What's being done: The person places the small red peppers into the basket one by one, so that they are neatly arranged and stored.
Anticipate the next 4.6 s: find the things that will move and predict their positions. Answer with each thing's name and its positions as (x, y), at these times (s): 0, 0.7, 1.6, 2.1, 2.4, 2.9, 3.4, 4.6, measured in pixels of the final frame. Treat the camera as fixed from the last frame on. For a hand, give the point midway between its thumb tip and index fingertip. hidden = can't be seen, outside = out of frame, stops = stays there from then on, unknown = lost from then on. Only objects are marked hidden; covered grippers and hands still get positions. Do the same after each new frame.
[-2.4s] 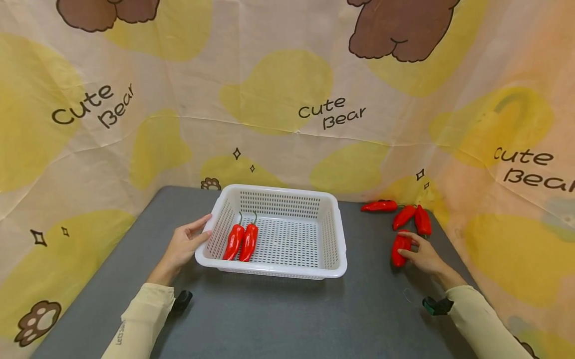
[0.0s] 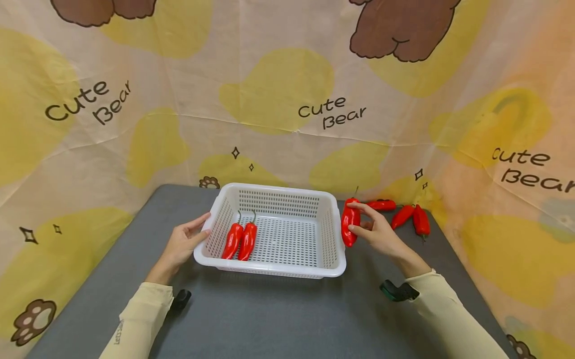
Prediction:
small red pepper: (349, 222) (326, 204) (290, 201) (278, 214) (273, 223) (266, 235) (262, 243) (262, 244)
right hand: (344, 216) (320, 199) (284, 196) (272, 208) (268, 216) (260, 228) (255, 235) (262, 226)

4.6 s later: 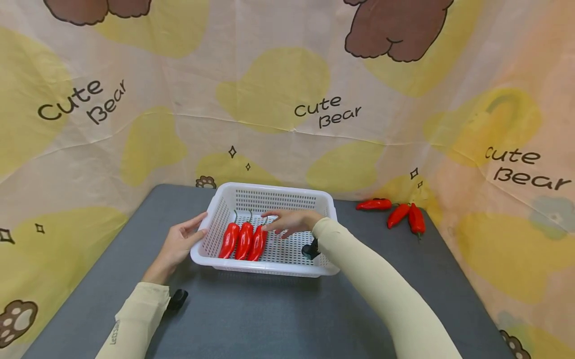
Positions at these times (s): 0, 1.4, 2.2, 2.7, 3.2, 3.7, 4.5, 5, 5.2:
right hand: (258, 225) (310, 188) (346, 187) (378, 193) (400, 199) (413, 211) (410, 225) (415, 232) (417, 235)

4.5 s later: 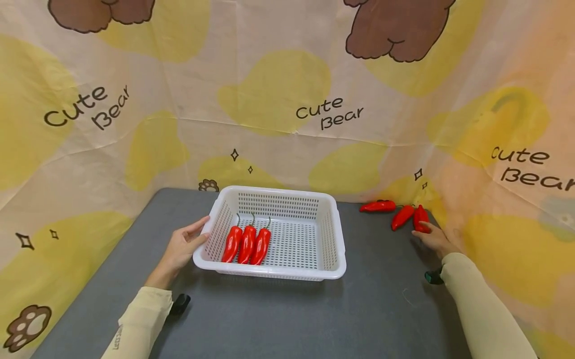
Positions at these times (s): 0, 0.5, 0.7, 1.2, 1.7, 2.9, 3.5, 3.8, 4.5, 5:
small red pepper: (421, 220) (422, 223) (423, 225) (423, 226) (429, 224) (421, 217) (402, 214) (392, 215) (375, 215) (362, 218)
right hand: (415, 227) (420, 234) (422, 237) (428, 237) (436, 226) (436, 203) (400, 202) (394, 204) (375, 204) (363, 206)

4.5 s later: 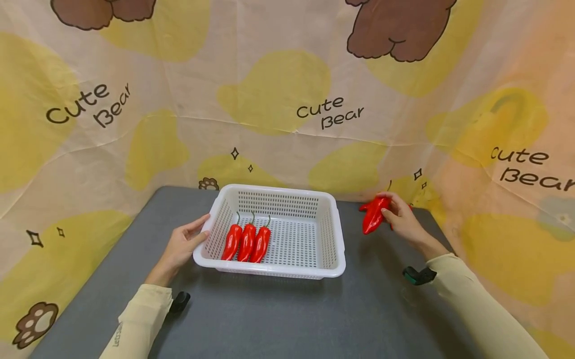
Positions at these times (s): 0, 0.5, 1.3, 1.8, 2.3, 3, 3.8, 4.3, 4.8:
small red pepper: (375, 214) (362, 217) (347, 222) (337, 227) (328, 230) (313, 215) (296, 201) (285, 208) (280, 227)
right hand: (375, 203) (362, 205) (346, 211) (337, 216) (327, 217) (312, 202) (295, 190) (284, 197) (277, 218)

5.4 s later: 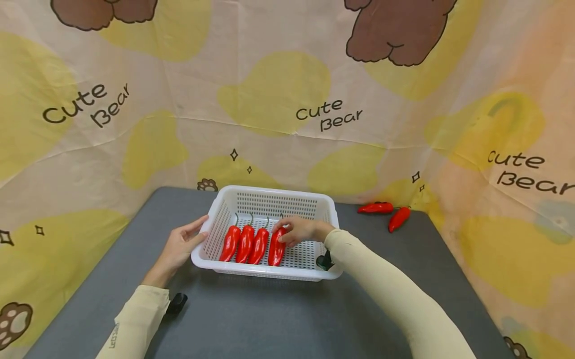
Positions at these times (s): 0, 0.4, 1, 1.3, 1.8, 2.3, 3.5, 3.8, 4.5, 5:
right hand: (272, 238) (270, 241) (270, 242) (275, 236) (286, 218) (302, 205) (359, 196) (373, 203) (388, 216) (391, 225)

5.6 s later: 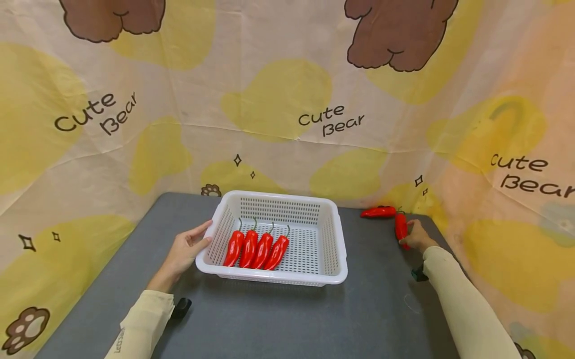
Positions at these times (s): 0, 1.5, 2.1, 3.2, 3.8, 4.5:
small red pepper: (402, 229) (389, 240) (383, 231) (363, 220) (354, 219) (342, 214)
right hand: (402, 234) (382, 231) (376, 222) (358, 212) (348, 212) (337, 206)

